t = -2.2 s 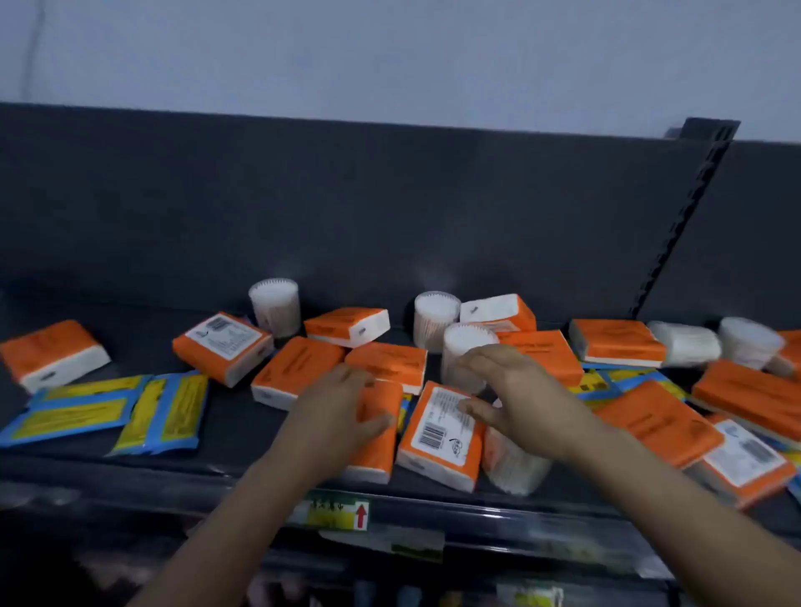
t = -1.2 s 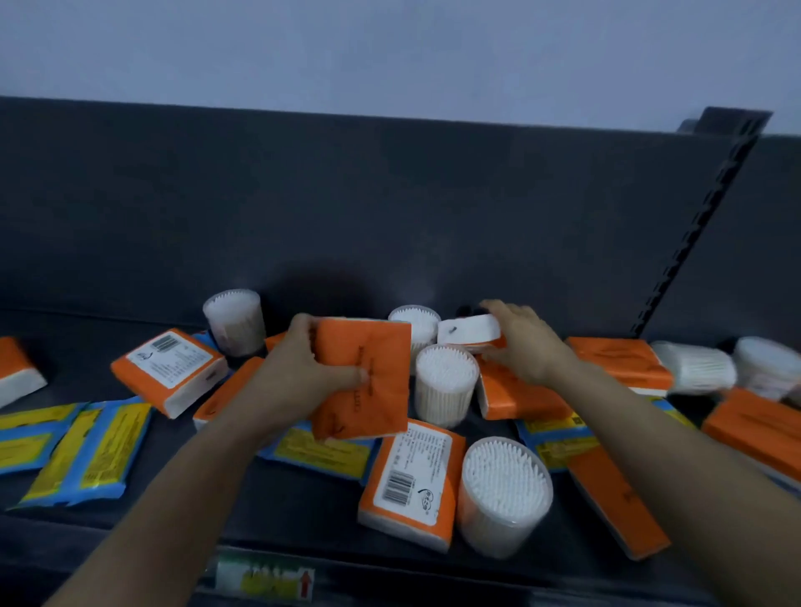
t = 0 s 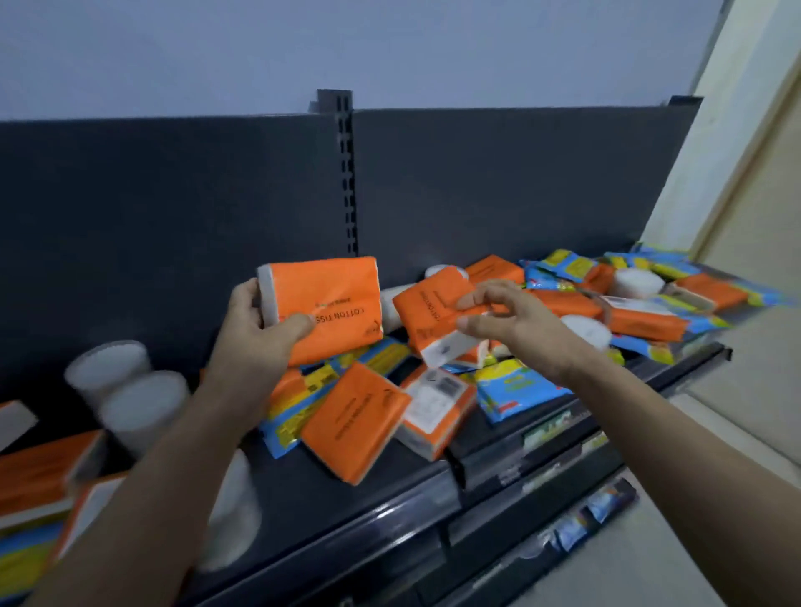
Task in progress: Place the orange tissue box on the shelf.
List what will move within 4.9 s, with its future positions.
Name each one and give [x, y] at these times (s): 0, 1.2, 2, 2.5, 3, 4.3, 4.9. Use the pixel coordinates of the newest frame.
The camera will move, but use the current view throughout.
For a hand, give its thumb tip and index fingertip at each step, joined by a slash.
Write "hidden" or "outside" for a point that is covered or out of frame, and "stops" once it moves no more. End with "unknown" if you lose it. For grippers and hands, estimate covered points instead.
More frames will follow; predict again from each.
orange cotton tissue pack: [323, 308] [701, 234] [657, 206] [617, 220] [602, 239] [597, 242] [610, 236]
orange cotton tissue pack: [441, 315] [788, 246] [726, 205] [661, 212] [636, 228] [626, 235] [644, 229]
left hand: [312, 308]/[291, 286] [697, 253]/[678, 226] [662, 220]/[644, 202] [619, 226]/[610, 211] [600, 242]/[597, 227] [604, 227]/[586, 219] [649, 248]/[634, 245]
right hand: [454, 326]/[455, 314] outside [743, 208]/[736, 187] [673, 212]/[662, 199] [642, 225]/[637, 213] [638, 223]/[632, 210] [661, 238]/[653, 234]

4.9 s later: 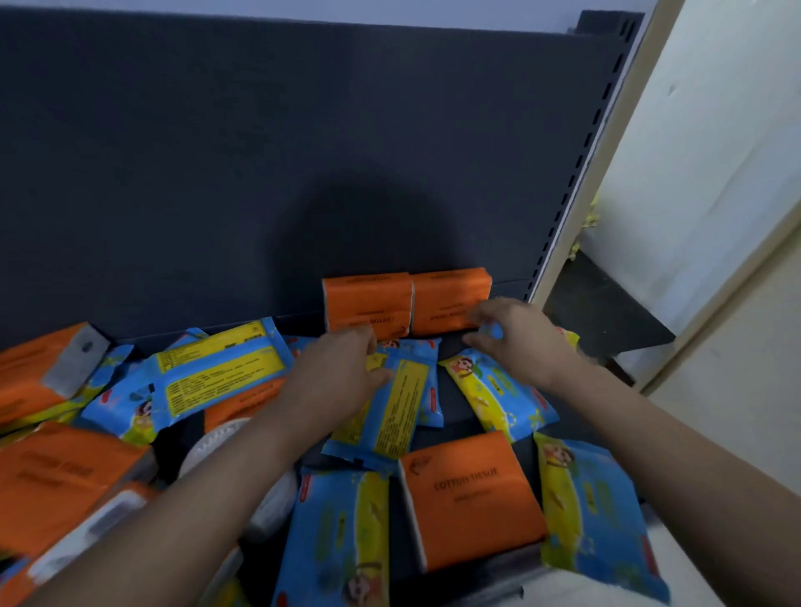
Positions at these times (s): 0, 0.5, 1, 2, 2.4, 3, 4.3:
blue and yellow wipes packet: [386, 411] [386, 411] [400, 398] [257, 390] outside hidden hidden
blue and yellow wipes packet: [498, 393] [498, 393] [494, 391] [386, 324] outside outside outside
left hand: [395, 360]/[377, 345] [479, 480]/[459, 419] [415, 419]/[360, 388] [224, 379]/[240, 368] outside unknown
right hand: [464, 333]/[467, 316] [498, 399]/[511, 355] [487, 397]/[502, 348] [396, 329]/[393, 297] outside unknown

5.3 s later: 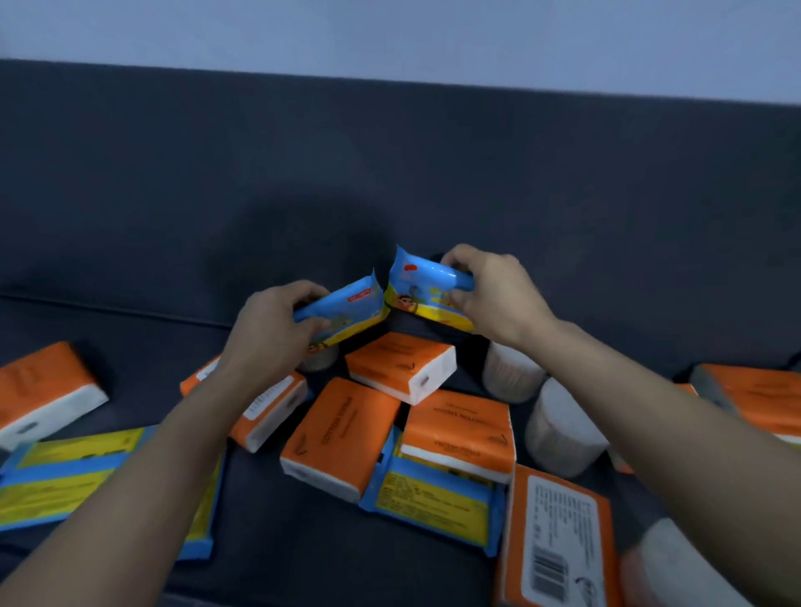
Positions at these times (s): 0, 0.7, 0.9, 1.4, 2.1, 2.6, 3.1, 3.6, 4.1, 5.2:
blue and yellow wipes packet: [343, 312] [367, 321] [381, 325] [358, 335] [409, 327] [407, 326] [386, 336] stops
blue and yellow wipes packet: [432, 290] [447, 364] [457, 357] [446, 345] [485, 346] [464, 339] [502, 330] stops
orange cotton tissue pack: [340, 437] [340, 437] [340, 437] [340, 437] [340, 437] [340, 437] [340, 437] [340, 451] [291, 449] [519, 440]
orange cotton tissue pack: [400, 364] [400, 364] [400, 364] [400, 364] [400, 364] [400, 364] [408, 378] [423, 376] [404, 387] [733, 469]
left hand: [325, 320]/[336, 301] [356, 321]/[364, 303] [370, 329]/[379, 313] [357, 331]/[369, 313] [389, 320]/[391, 307] [385, 312]/[392, 312] [351, 414]/[334, 396] [357, 446]/[322, 413] [309, 434]/[265, 398] [546, 457]/[519, 373]
right hand: [449, 295]/[442, 274] [448, 358]/[436, 337] [460, 350]/[447, 333] [465, 330]/[448, 323] [508, 315]/[499, 307] [453, 331]/[464, 333] [417, 381]/[408, 349] [452, 372]/[424, 353] [451, 370]/[411, 363] [761, 468]/[787, 402]

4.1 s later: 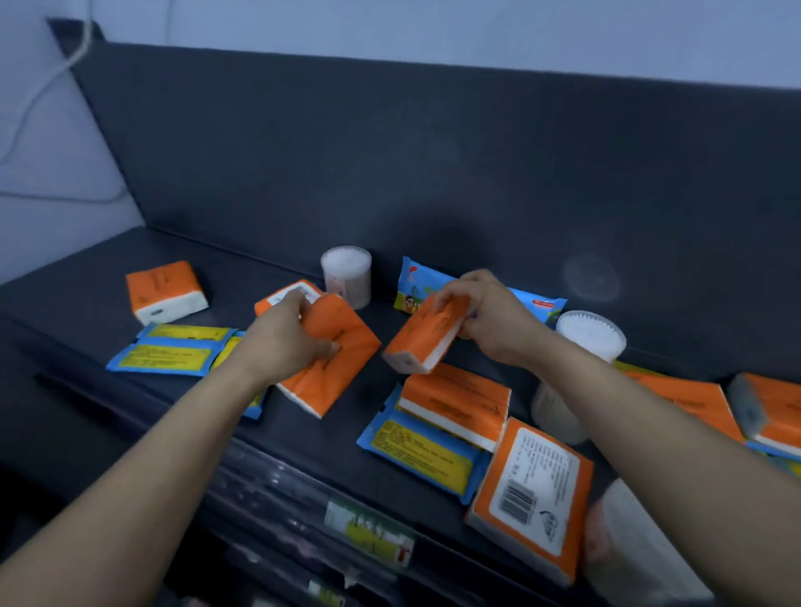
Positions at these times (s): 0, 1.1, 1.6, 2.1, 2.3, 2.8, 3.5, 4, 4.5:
orange cotton tissue pack: [325, 353] [490, 351] outside hidden hidden hidden hidden hidden outside
orange cotton tissue pack: [427, 333] [668, 426] hidden hidden hidden hidden hidden hidden hidden
left hand: [341, 344]/[313, 313] [506, 363]/[504, 304] outside unknown
right hand: [467, 320]/[433, 308] [692, 401]/[733, 351] unknown

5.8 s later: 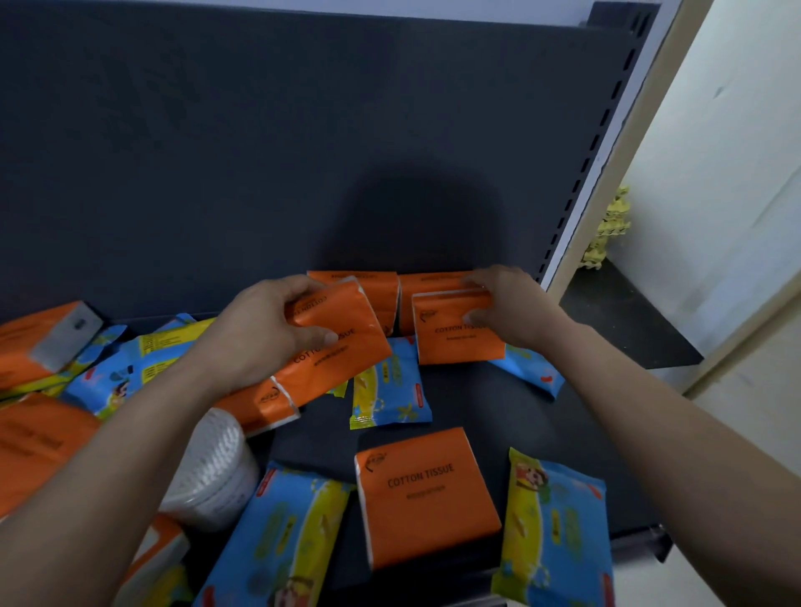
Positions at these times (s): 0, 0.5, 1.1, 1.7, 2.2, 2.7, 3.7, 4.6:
orange cotton tissue pack: [332, 340] [336, 337] [292, 354] [369, 354] [389, 360] [389, 360] [389, 360] hidden
blue and yellow wipes packet: [389, 386] [389, 386] [392, 372] [488, 310] [471, 291] [433, 296] [668, 439] [190, 542]
blue and yellow wipes packet: [554, 532] [554, 532] [554, 532] [554, 532] [554, 532] [554, 532] [571, 530] outside
left hand: [342, 335]/[340, 293] [342, 329]/[339, 284] [300, 345]/[296, 301] [386, 347]/[388, 310] [358, 327]/[355, 291] [379, 392]/[380, 376] [610, 564]/[538, 429] outside
right hand: [464, 313]/[461, 274] [401, 366]/[421, 363] [390, 379]/[405, 360] [512, 297]/[497, 290] [495, 275]/[478, 268] [451, 284]/[442, 272] [706, 438]/[686, 414] [224, 538]/[194, 496]

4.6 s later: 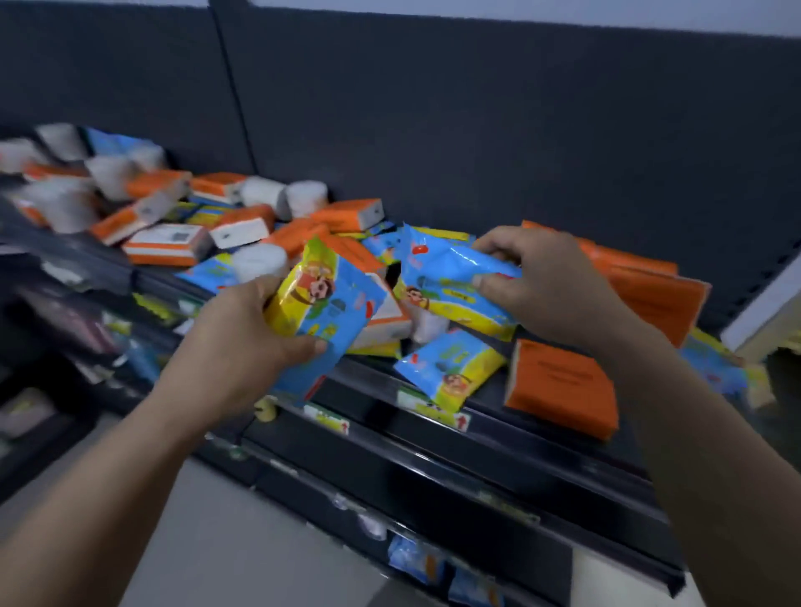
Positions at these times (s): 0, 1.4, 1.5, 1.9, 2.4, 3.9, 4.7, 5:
blue and yellow wipes packet: [457, 282] outside outside outside [41, 102] [117, 154] stops
blue and yellow wipes packet: [320, 313] outside outside outside outside [73, 138] [89, 146] [88, 154]
left hand: [331, 345]/[314, 313] outside outside outside outside [70, 134]/[65, 120] [71, 145]/[76, 135] [76, 144]/[80, 126]
right hand: [478, 280]/[469, 259] outside outside outside [44, 92]/[44, 88] [118, 145]/[127, 141] [119, 141]/[130, 137] [115, 137]/[127, 130]

